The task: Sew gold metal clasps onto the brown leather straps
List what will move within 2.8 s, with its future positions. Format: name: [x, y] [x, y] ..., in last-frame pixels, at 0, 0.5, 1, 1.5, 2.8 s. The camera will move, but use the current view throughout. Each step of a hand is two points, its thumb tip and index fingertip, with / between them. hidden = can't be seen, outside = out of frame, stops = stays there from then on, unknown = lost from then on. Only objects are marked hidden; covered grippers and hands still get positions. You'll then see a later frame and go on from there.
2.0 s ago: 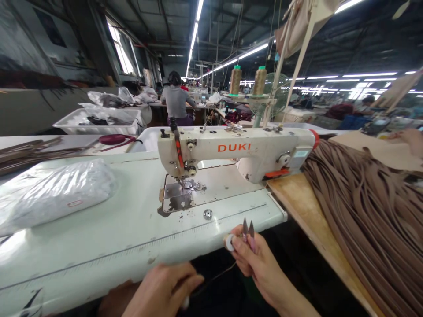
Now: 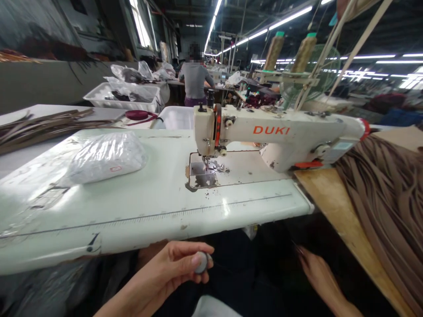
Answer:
pink thread snips: [260, 235] [259, 240] [265, 273] [284, 247] [265, 250]
metal bobbin case: [201, 262] [210, 271] [200, 263] [216, 270] [218, 290]
left hand: [201, 257]/[210, 251] [209, 269]/[215, 261] [202, 257]/[205, 249] [220, 273]/[217, 263] [199, 296]/[206, 275]

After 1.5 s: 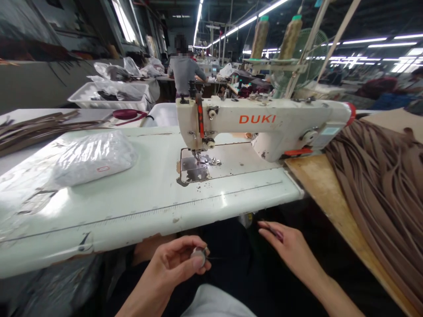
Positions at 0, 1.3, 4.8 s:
pink thread snips: [274, 232] [254, 235] [179, 167]
metal bobbin case: [201, 256] [201, 273] hidden
left hand: [206, 259]/[205, 250] [184, 281]/[193, 261] outside/[18, 182]
right hand: [265, 237]/[260, 231] [243, 232]/[248, 244] [163, 165]/[162, 170]

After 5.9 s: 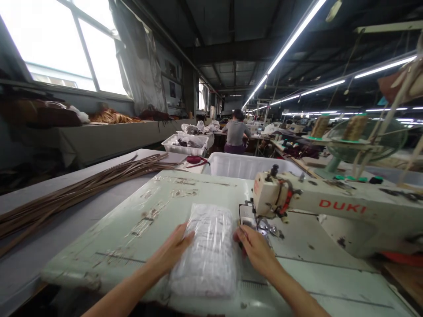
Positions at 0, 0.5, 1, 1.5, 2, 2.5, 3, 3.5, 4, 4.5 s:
clear plastic bag of white-wrapped clasps: [208, 250] [209, 254] [208, 255] [208, 255] [208, 256] [216, 259] [220, 263] [223, 266] stops
pink thread snips: [239, 238] hidden hidden hidden hidden hidden hidden [245, 224] hidden hidden
left hand: [193, 230]/[194, 219] [198, 208]/[203, 205] [198, 202]/[201, 211] [203, 208]/[204, 211] [200, 207]/[204, 207] [216, 249]/[207, 220] [218, 249]/[210, 223] [212, 250]/[202, 230] [230, 235]/[236, 218] [235, 233]/[242, 221]
right hand: [237, 229]/[238, 243] [206, 215]/[212, 214] [198, 211]/[206, 211] [201, 209]/[208, 213] [210, 209]/[216, 213] [223, 214]/[231, 218] [245, 222]/[249, 230] [244, 228]/[254, 226] [244, 222]/[250, 226] [248, 239]/[251, 245]

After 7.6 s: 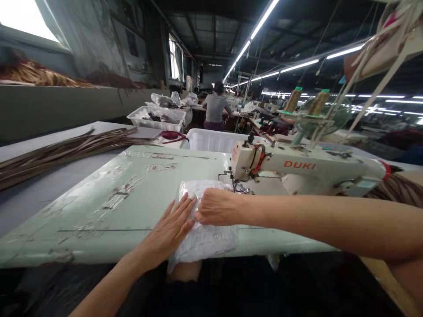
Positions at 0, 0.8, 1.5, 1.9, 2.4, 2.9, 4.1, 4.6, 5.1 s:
clear plastic bag of white-wrapped clasps: [205, 227] [209, 220] [201, 225] [199, 224] [198, 224] [199, 223] hidden hidden [210, 211]
pink thread snips: hidden hidden [236, 217] [224, 219] [211, 218] [221, 210] hidden hidden hidden
left hand: [193, 224]/[198, 201] [196, 233]/[201, 204] [199, 220]/[205, 208] [197, 214]/[203, 214] [201, 203]/[204, 205] [203, 195]/[207, 198] unknown
right hand: [202, 213]/[211, 219] [246, 206]/[251, 210] [226, 219]/[233, 228] [223, 225]/[229, 225] [218, 220]/[221, 223] [221, 214]/[226, 216] unknown

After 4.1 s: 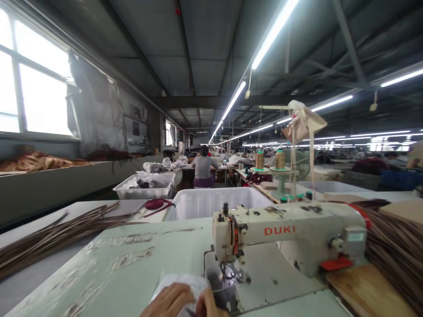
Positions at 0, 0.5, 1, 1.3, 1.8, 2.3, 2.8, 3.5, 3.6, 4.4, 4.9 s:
clear plastic bag of white-wrapped clasps: hidden hidden outside outside outside outside outside [180, 303] [179, 311] outside outside
pink thread snips: hidden hidden hidden outside [203, 313] hidden hidden hidden hidden hidden outside

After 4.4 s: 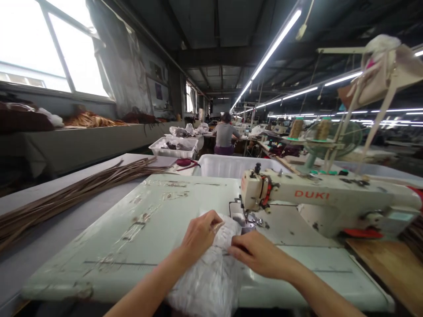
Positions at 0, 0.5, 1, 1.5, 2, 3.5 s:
clear plastic bag of white-wrapped clasps: [210, 269] [213, 265] [211, 260] [213, 259] [221, 254] [212, 256]
pink thread snips: hidden [233, 238] [249, 231] [244, 231] hidden [222, 212]
left hand: [219, 222]/[220, 224] [225, 219]/[225, 222] [226, 215]/[222, 219] [224, 216]/[222, 219] [223, 223]/[222, 227] [209, 195]/[207, 198]
right hand: [231, 247]/[240, 259] [232, 239]/[238, 247] [244, 233]/[250, 242] [241, 232]/[246, 240] [237, 228]/[239, 231] [220, 212]/[226, 215]

